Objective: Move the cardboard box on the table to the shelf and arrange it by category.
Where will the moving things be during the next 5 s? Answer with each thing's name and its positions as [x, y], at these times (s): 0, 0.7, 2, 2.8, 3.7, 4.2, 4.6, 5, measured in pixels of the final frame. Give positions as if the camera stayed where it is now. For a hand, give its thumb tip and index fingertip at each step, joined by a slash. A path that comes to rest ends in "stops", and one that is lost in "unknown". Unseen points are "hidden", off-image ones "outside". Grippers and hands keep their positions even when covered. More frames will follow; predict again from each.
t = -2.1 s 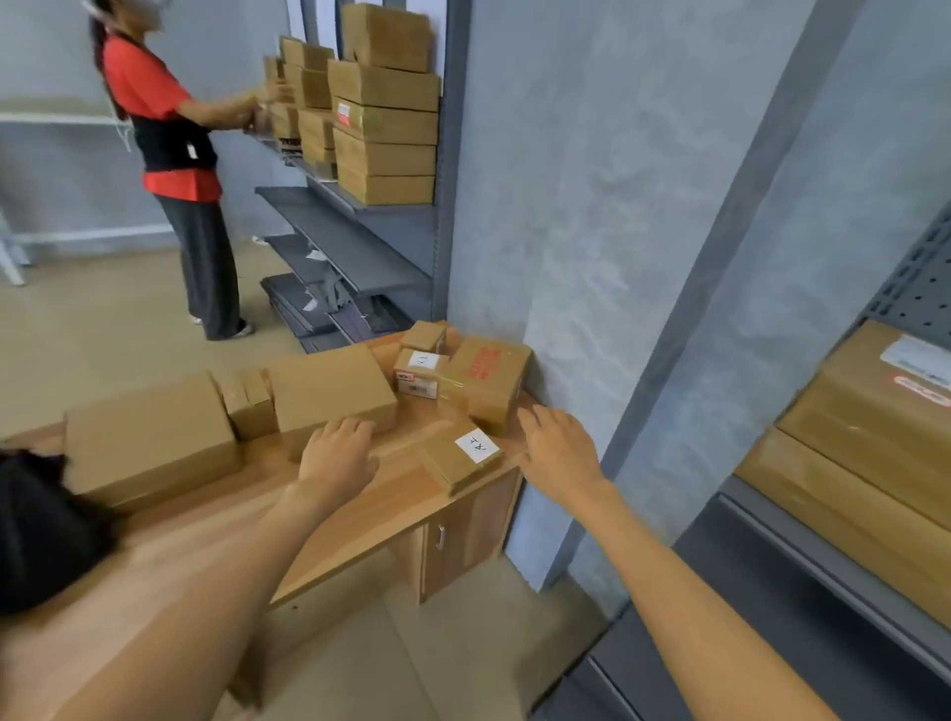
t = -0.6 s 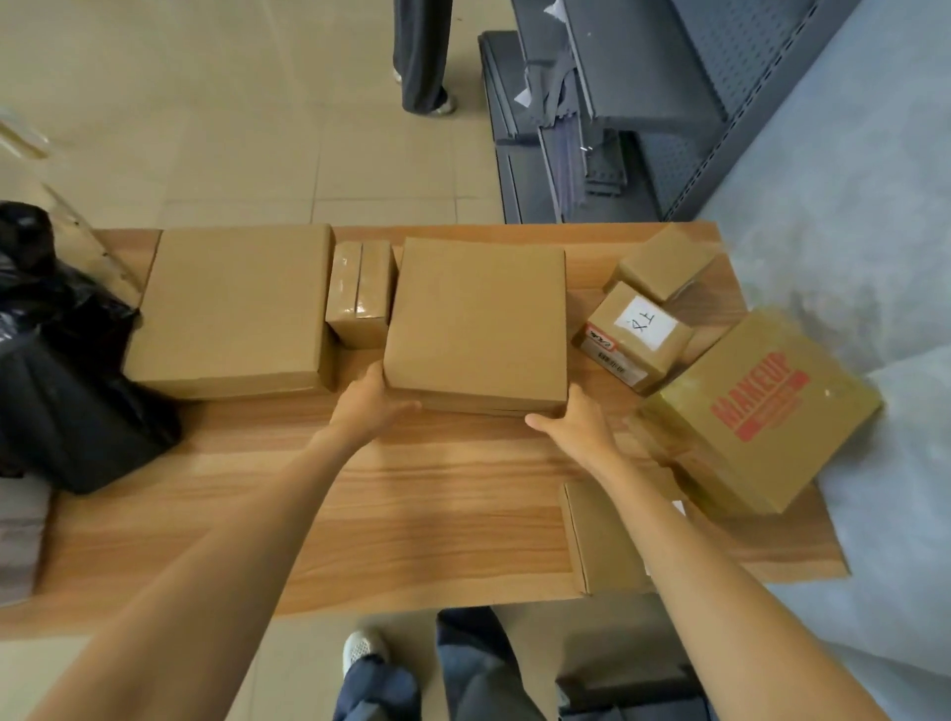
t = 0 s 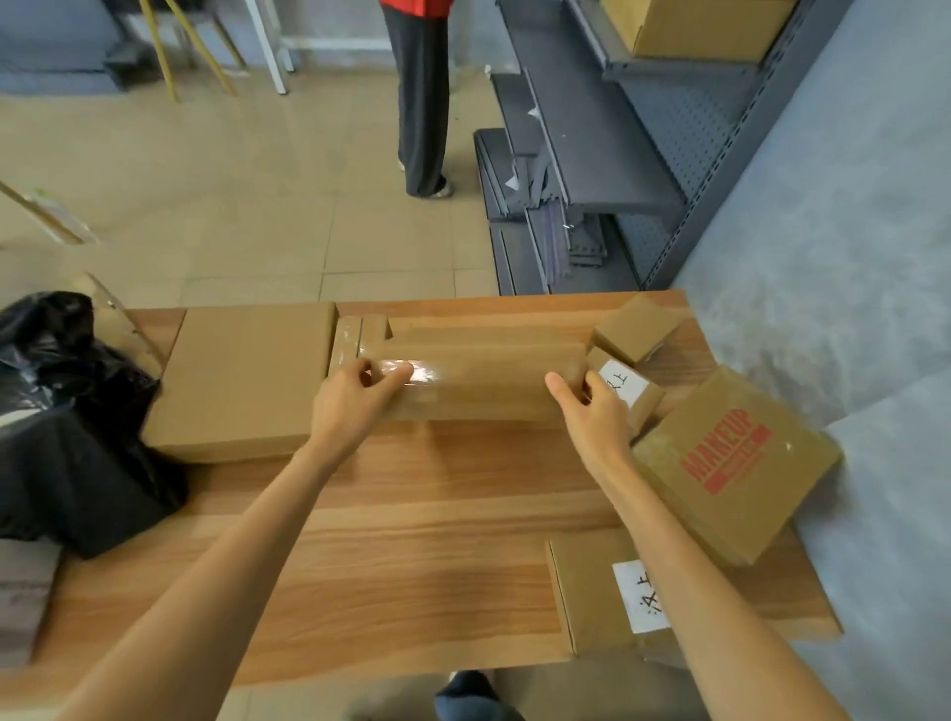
flat cardboard box with 异常件 sticker: [473, 378] [487, 402] [551, 237] [463, 383] hidden hidden hidden hidden
left hand: [411, 365]/[383, 386] [460, 387]/[433, 271] [403, 276]/[382, 227] [187, 465]/[308, 404] unknown
right hand: [549, 376]/[558, 393] [586, 292]/[614, 345] [641, 306]/[641, 308] [574, 629]/[599, 601] unknown

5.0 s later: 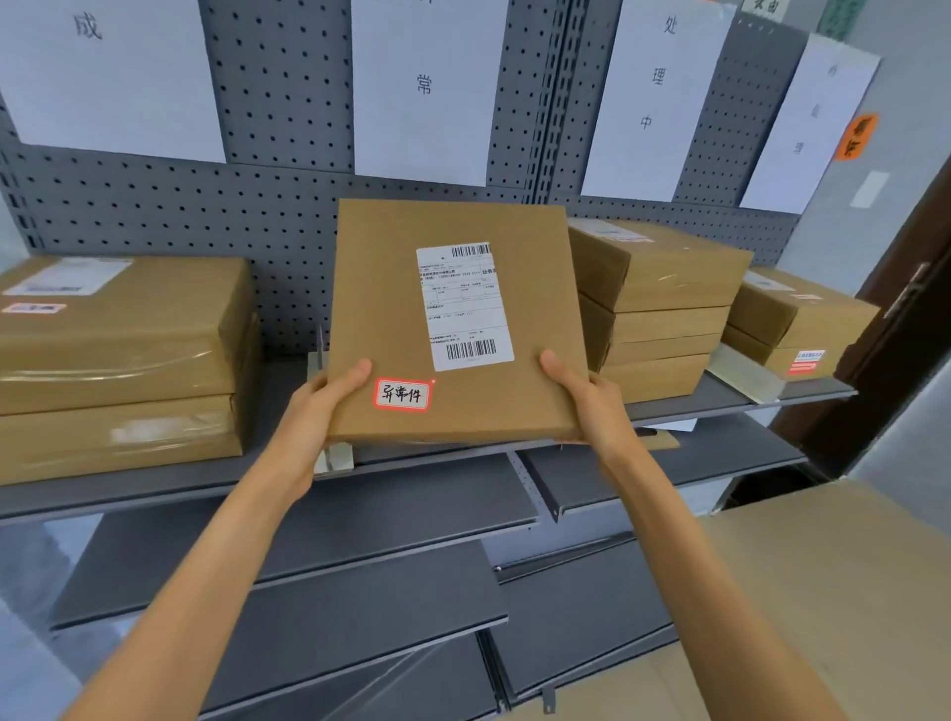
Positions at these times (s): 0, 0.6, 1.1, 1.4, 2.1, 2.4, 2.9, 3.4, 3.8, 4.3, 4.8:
flat cardboard box with 异常件 sticker: [456, 323] [421, 341] [417, 365] [415, 372] [410, 377] [399, 378] [399, 378] [399, 378] hidden hidden hidden
left hand: [375, 358]/[369, 361] [364, 340]/[357, 352] [376, 349]/[362, 360] [375, 355]/[367, 367] [373, 354]/[342, 358] [361, 335]/[327, 322] outside unknown
right hand: [536, 353]/[544, 369] [492, 333]/[491, 352] [482, 343]/[483, 364] [479, 349]/[489, 370] [479, 344]/[486, 364] [469, 328]/[481, 324] [226, 536]/[219, 465] outside outside unknown

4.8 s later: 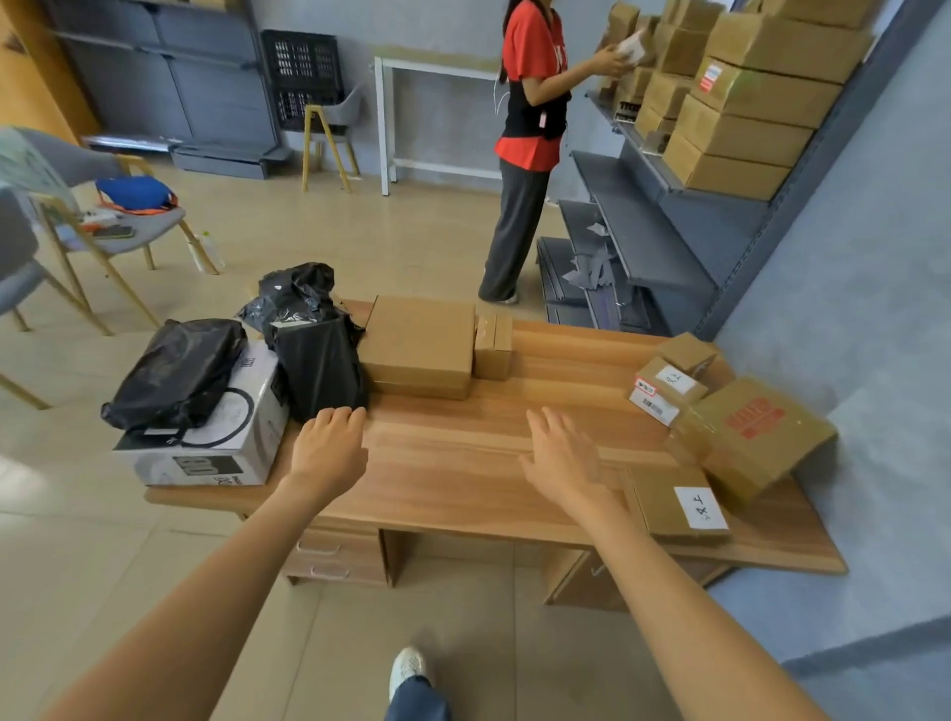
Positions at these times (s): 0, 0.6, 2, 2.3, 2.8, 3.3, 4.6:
flat cardboard box with 已完成 sticker: [419, 345] [419, 345] [423, 337] [433, 342] [437, 326] [436, 303] [410, 217]
left hand: [366, 441]/[362, 407] [374, 381]/[368, 356] [391, 377]/[382, 334] [403, 379]/[393, 339] [411, 309]/[397, 301] [395, 255]/[383, 258] [352, 220]/[355, 244]
right hand: [520, 448]/[531, 401] [475, 389]/[492, 362] [449, 378]/[469, 372] [461, 381]/[480, 373] [474, 315]/[495, 307] [466, 278]/[495, 261] [468, 245]/[484, 240]

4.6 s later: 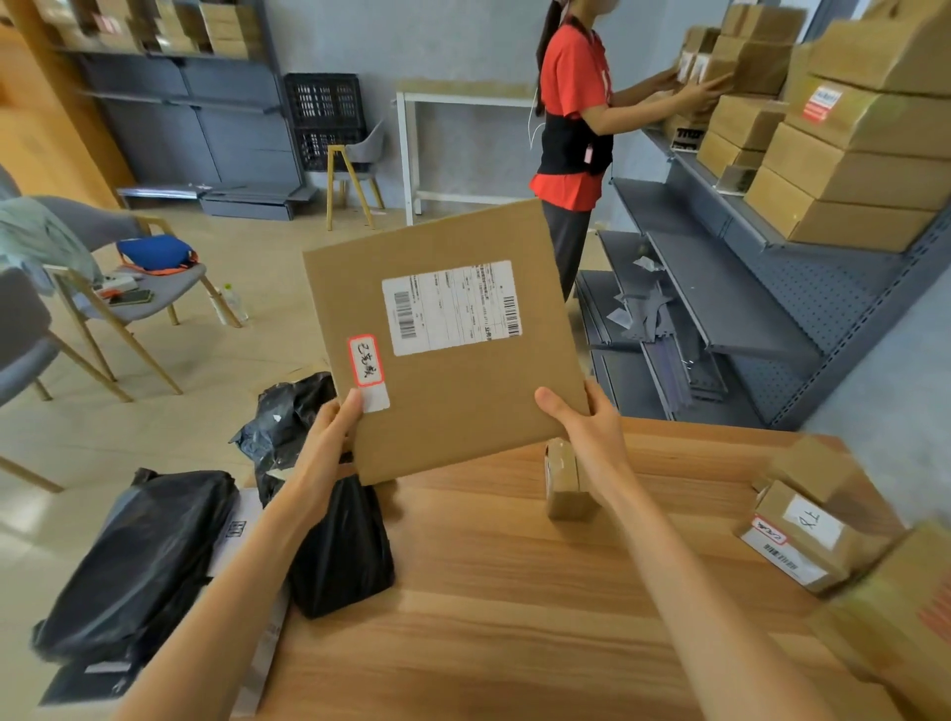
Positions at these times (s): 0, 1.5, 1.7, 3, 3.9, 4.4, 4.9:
flat cardboard box with 已完成 sticker: [446, 342] [594, 439] [713, 490] hidden hidden hidden hidden
left hand: [363, 381]/[370, 390] [486, 499]/[476, 456] [595, 563]/[564, 497] unknown
right hand: [533, 393]/[552, 373] [687, 556]/[706, 537] [826, 657]/[856, 630] unknown

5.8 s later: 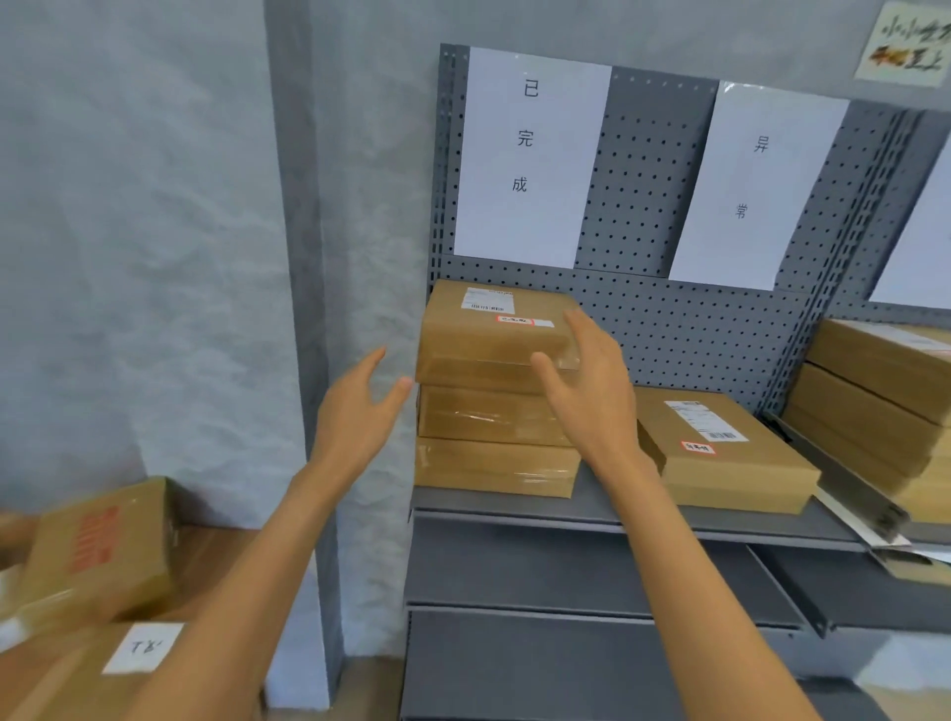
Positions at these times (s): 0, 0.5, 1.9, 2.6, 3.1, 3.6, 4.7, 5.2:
cardboard box with red MAKEUP print: [97, 553] [97, 553] [97, 553] [97, 553] [97, 553] [125, 555] [61, 529] outside
left hand: [410, 373]/[381, 339] [278, 629]/[237, 570] outside outside [6, 654]/outside [67, 615]/[38, 605] outside outside
right hand: [539, 351]/[570, 305] [374, 616]/[383, 526] outside/[19, 667] [15, 667]/[41, 601] [145, 586]/[167, 552] [149, 588]/[187, 557] [71, 459]/[80, 481] [71, 460]/[57, 471]

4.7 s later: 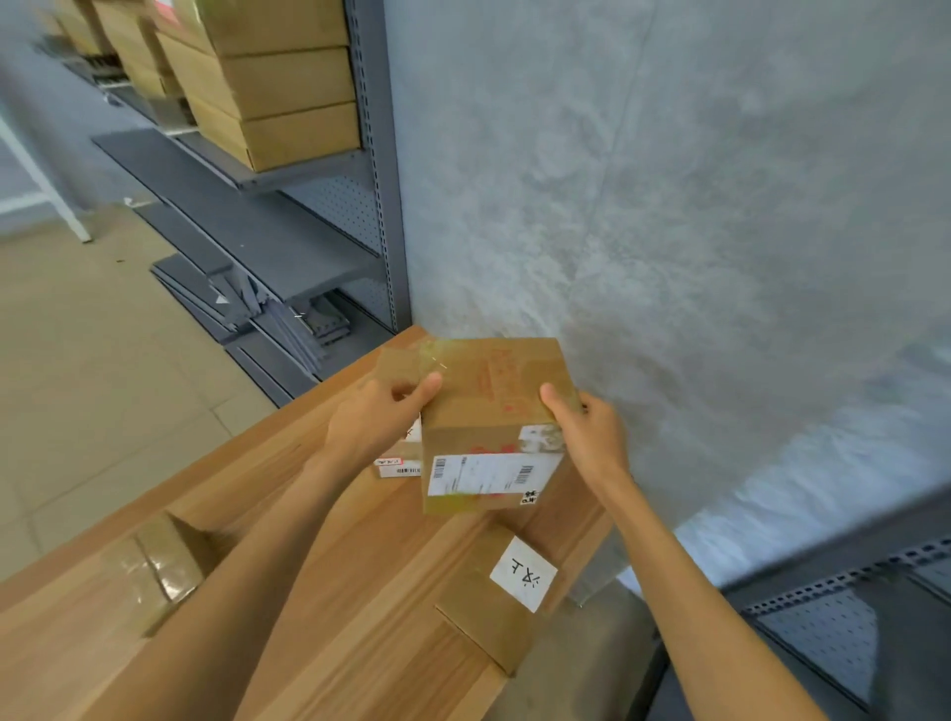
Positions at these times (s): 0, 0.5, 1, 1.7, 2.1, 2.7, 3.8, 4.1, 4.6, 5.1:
cardboard box with red MAKEUP print: [490, 421] [440, 400] [391, 394] [412, 352] [498, 368] [848, 481] hidden hidden hidden hidden
left hand: [440, 369]/[426, 397] [348, 459]/[303, 399] [331, 421]/[303, 388] [321, 363]/[317, 356] [403, 392]/[422, 362] [709, 606]/[665, 437] unknown
right hand: [543, 384]/[538, 407] [538, 380]/[523, 389] [488, 403]/[461, 423] [491, 387]/[488, 361] [572, 417]/[577, 387] outside unknown

